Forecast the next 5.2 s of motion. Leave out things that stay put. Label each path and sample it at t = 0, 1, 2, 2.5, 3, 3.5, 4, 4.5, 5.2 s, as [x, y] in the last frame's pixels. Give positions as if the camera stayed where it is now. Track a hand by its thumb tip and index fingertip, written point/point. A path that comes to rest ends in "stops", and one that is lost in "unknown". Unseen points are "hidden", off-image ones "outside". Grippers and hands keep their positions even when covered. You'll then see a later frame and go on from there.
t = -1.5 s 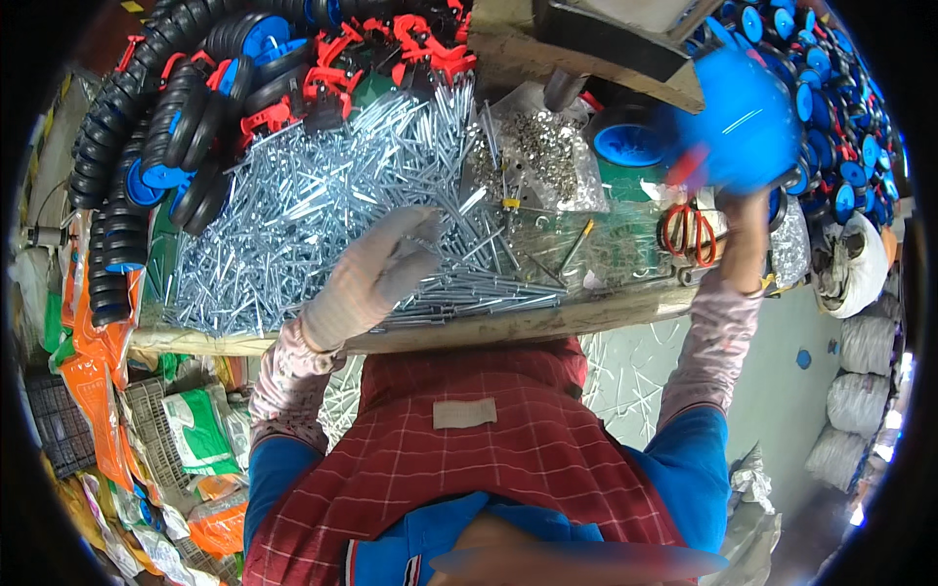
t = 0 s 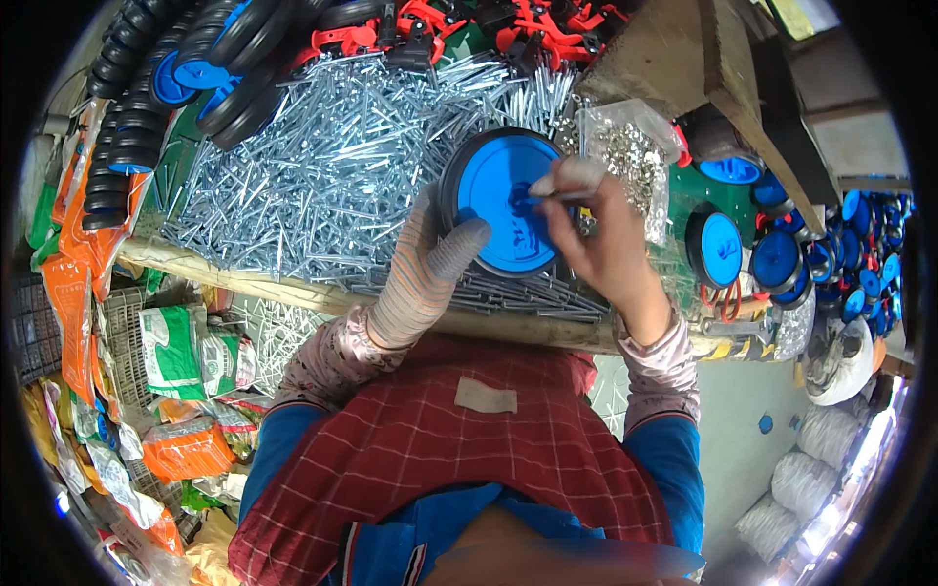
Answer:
blue wheel with black tire: [506, 201] [531, 315] [556, 364] [558, 373] [550, 369] [548, 356] [592, 255] [633, 173] hidden
blue wheel with black tire: [715, 248] [715, 248] [720, 249] [654, 291] [620, 291] [607, 263] [640, 193] [610, 206] hidden
red and black brake bracket: hidden [556, 197] [576, 315] [584, 326] [566, 319] [564, 304] [568, 257] [570, 219] hidden
steel axle pin: [533, 196] [552, 253] [588, 292] [596, 304] [595, 292] [593, 280] [591, 268] hidden hidden
left hand: [483, 228]/[472, 183] [503, 287]/[492, 296] [509, 358]/[538, 335] [523, 381]/[540, 342] [515, 355]/[536, 347] [510, 346]/[536, 331] [595, 265]/[583, 204] [631, 151]/[613, 136] [324, 85]/[295, 26]
right hand: [543, 205]/[551, 161] [581, 224]/[590, 192] [679, 248]/[713, 234] [673, 306]/[648, 256] [633, 233]/[632, 220] [619, 189]/[619, 199] [624, 229]/[627, 209] [634, 189]/[626, 176] [841, 258]/[833, 228]

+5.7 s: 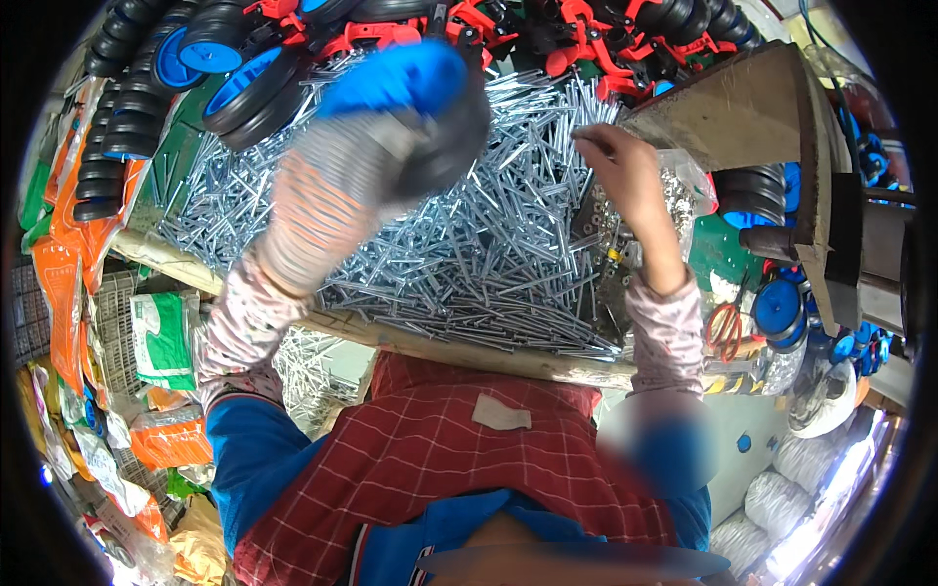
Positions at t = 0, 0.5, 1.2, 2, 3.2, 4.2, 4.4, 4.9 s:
blue wheel with black tire: [399, 95] [433, 146] [525, 283] [528, 355] [510, 369] [535, 385] [546, 395] [560, 384]
blue wheel with black tire: [432, 146] [471, 170] [418, 157] [418, 157] [418, 157] [598, 294] [621, 336] [599, 312]
red and black brake bracket: hidden hidden hidden hidden [527, 288] [555, 337] [567, 347] [575, 340]
steel axle pin: hidden [619, 155] [582, 207] [534, 271] [523, 317] [565, 316] hidden hidden
left hand: [404, 186]/[416, 114] [435, 220]/[405, 175] [494, 301]/[494, 231] [481, 364]/[475, 330] [480, 379]/[476, 351] [508, 347]/[501, 364] [523, 387]/[522, 376] [527, 375]/[548, 366]
right hand: [583, 149]/[581, 136] [588, 178]/[587, 166] [553, 85]/[549, 72] [486, 62]/[510, 64] [557, 309]/[567, 268] [610, 282]/[630, 256] [614, 342]/[636, 303] [648, 228]/[660, 224]

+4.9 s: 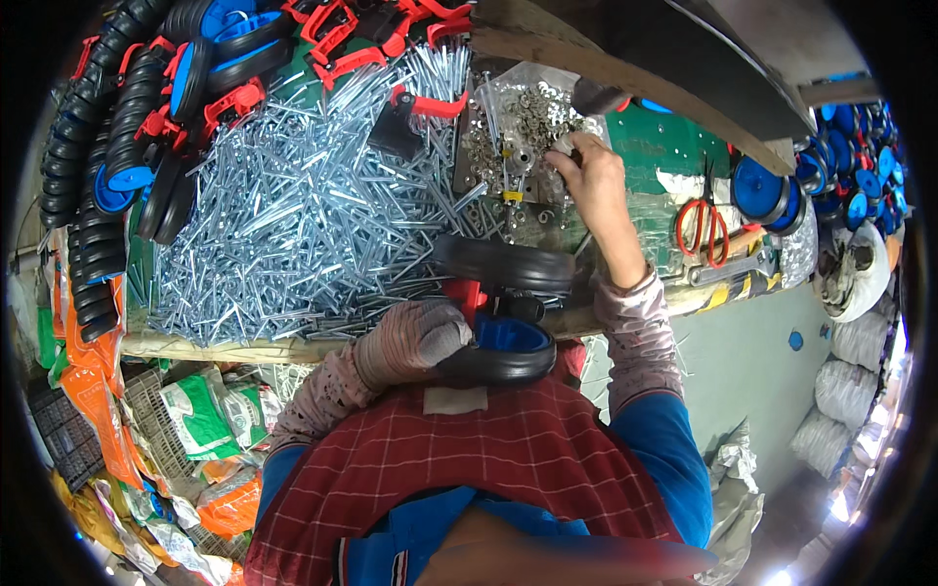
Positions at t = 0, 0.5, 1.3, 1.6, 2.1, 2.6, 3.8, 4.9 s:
blue wheel with black tire: [492, 352] [491, 349] [489, 351] [503, 292] [553, 131] [699, 147] hidden hidden
blue wheel with black tire: [504, 264] [503, 260] [502, 267] [498, 219] [515, 192] hidden hidden hidden
red and black brake bracket: [494, 300] [492, 298] [490, 301] [475, 242] [524, 217] [634, 163] hidden hidden
blue wheel with black tire: hidden hidden hidden hidden hidden hidden [305, 223] [422, 302]
red and black brake bracket: [412, 122] [412, 122] [412, 122] [412, 122] [412, 122] [412, 122] [412, 122] [405, 181]
steel axle pin: hidden hidden hidden hidden hidden hidden [470, 212] [408, 235]
left hand: [458, 351]/[465, 337] [461, 348]/[469, 333] [461, 350]/[474, 334] [488, 328]/[471, 248] [530, 108]/[506, 106] [414, 151]/[419, 105] [299, 241]/[271, 201] [419, 330]/[373, 276]
right hand: [554, 153]/[567, 143] [558, 148]/[559, 148] [541, 149]/[540, 154] [578, 186]/[558, 173] [563, 152]/[552, 145] [793, 166]/[765, 135] [497, 215]/[497, 201] [450, 186]/[472, 172]

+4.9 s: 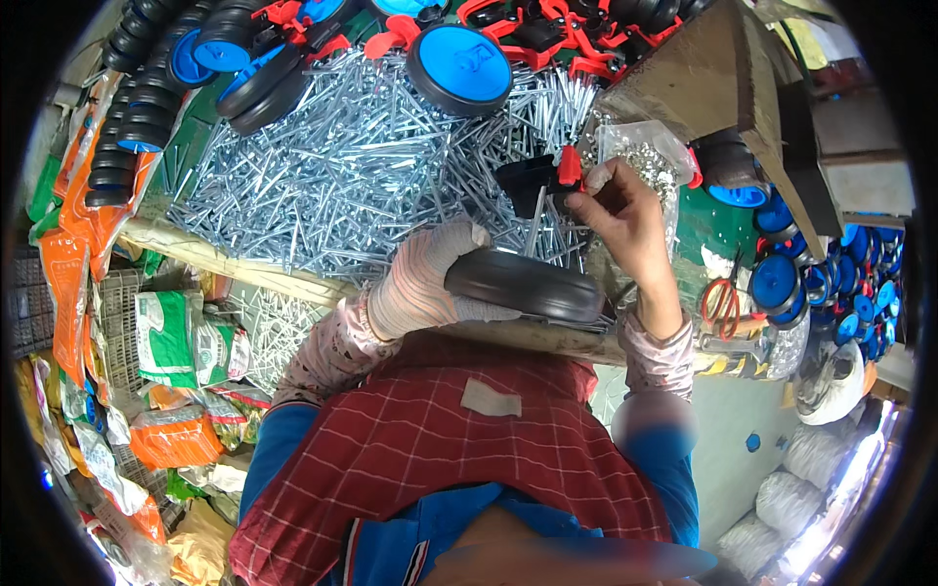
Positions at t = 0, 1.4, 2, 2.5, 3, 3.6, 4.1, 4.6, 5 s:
blue wheel with black tire: [525, 286] [533, 359] [541, 346] [570, 311] [646, 190] [772, 229] hidden hidden hidden
blue wheel with black tire: [459, 67] [615, 270] [583, 273] [602, 241] [616, 225] hidden hidden hidden hidden
red and black brake bracket: [539, 177] [554, 313] [562, 310] [591, 278] [628, 262] [733, 243] hidden hidden hidden
steel axle pin: [535, 223] [565, 297] hidden hidden [651, 185] hidden hidden hidden hidden
blue wheel with black tire: [258, 81] [258, 81] [258, 81] [258, 81] [258, 81] [258, 81] [263, 71] [485, 212] [452, 212]
steel axle pin: hidden hidden hidden hidden hidden hidden hidden [585, 235] [454, 218]
left hand: [503, 312]/[495, 245] [521, 325]/[540, 318] [504, 338]/[528, 324] [549, 327]/[560, 266] [661, 161]/[632, 148] [476, 170]/[484, 122] [279, 108]/[259, 72] [453, 210]/[445, 172] [406, 213]/[420, 176]
right hand: [570, 198]/[590, 193] [649, 301]/[606, 241] [629, 213]/[633, 213] [643, 238]/[635, 224] [633, 209]/[630, 194] [809, 258]/[795, 232] [577, 260]/[567, 246] [604, 237]/[613, 210] [477, 249]/[450, 198]

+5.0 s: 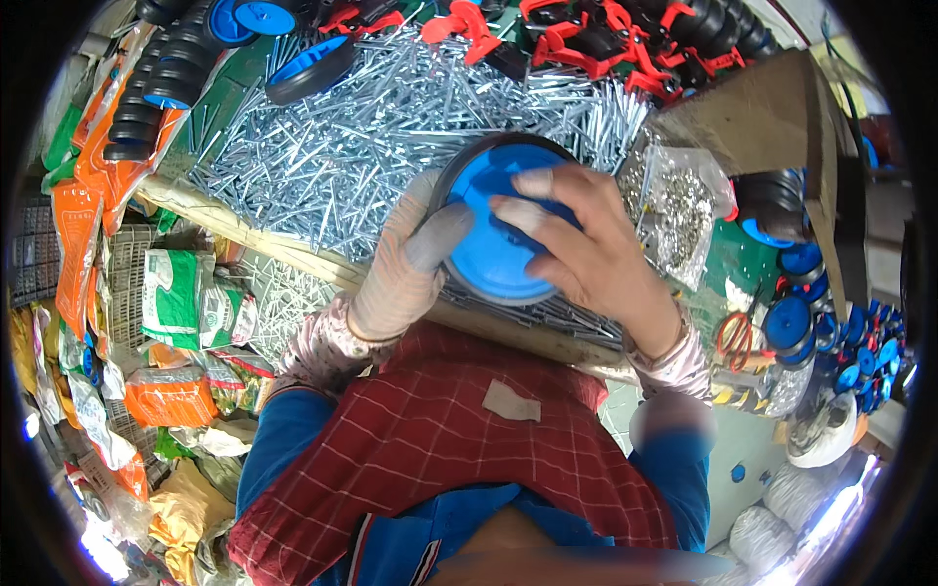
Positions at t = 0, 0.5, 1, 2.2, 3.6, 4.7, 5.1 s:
blue wheel with black tire: [510, 218] [485, 247] [466, 291] [432, 345] [574, 387] [695, 218] [694, 213]
blue wheel with black tire: [311, 69] [311, 69] [311, 69] [386, 87] [617, 321] [639, 239] [637, 235]
red and black brake bracket: [476, 38] [500, 26] [465, 159] [427, 266] [588, 344] [638, 265] [638, 262]
steel axle pin: [511, 224] [480, 196] [485, 213] hidden hidden [690, 210] hidden
left hand: [463, 212]/[475, 172] [466, 280]/[452, 229] [434, 303]/[432, 263] [387, 340]/[383, 330] [537, 373]/[559, 370] [710, 220]/[690, 192] [689, 191]/[673, 175]
right hand: [529, 259]/[511, 203] [520, 64]/[521, 48] [499, 140]/[489, 163] [455, 151]/[442, 108] [670, 248]/[676, 238] [675, 230]/[670, 215] [679, 225]/[671, 210]

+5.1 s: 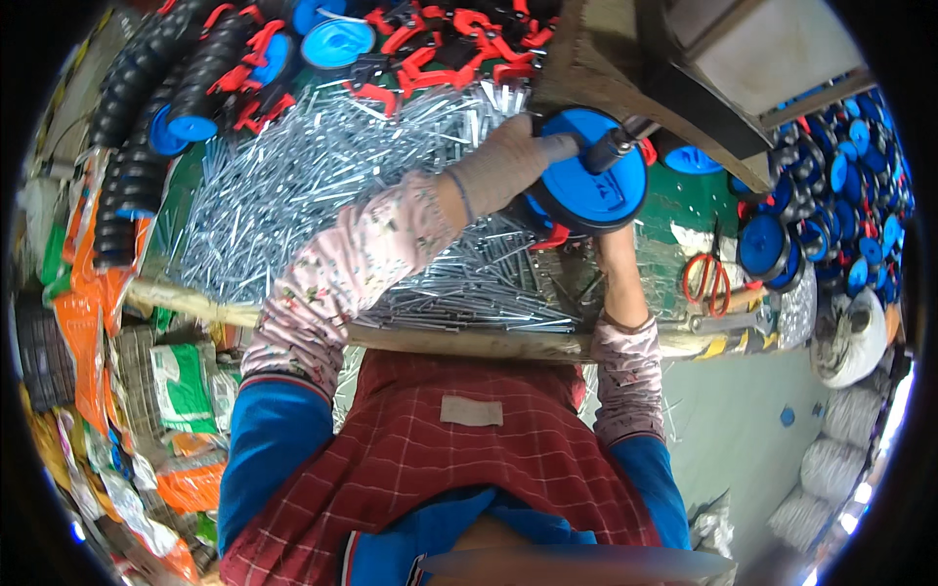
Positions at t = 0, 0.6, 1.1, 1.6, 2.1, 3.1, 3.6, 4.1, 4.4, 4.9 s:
stack of black and blue wheels: [301, 9] [301, 9] [305, 5] [287, 52] [355, 74] [360, 82] stops
blue wheel with black tire: [339, 42] [339, 42] [339, 42] [424, 87] [514, 144] stops
blue wheel with black tire: hidden hidden hidden hidden hidden [351, 140] [325, 236] [416, 232] [391, 233] [449, 310]
steel axle pin: hidden hidden hidden hidden hidden hidden [449, 167] [426, 239] [397, 239] [443, 259]
left hand: [564, 149]/[553, 142] [353, 59]/[360, 39] [336, 31]/[333, 33] [148, 58]/[175, 64] [313, 77]/[287, 43] [310, 153]/[316, 115] [302, 264]/[293, 215] [393, 259]/[388, 212] [356, 256]/[366, 208] [420, 323]/[406, 294]
right hand: [594, 188]/[585, 178] [817, 228]/[804, 203] [638, 260]/[628, 258] [494, 227]/[495, 182] [402, 134]/[422, 104] [633, 440]/[634, 439] [447, 182]/[453, 166] [459, 248]/[444, 232] [455, 127]/[433, 97] [500, 122]/[491, 102]

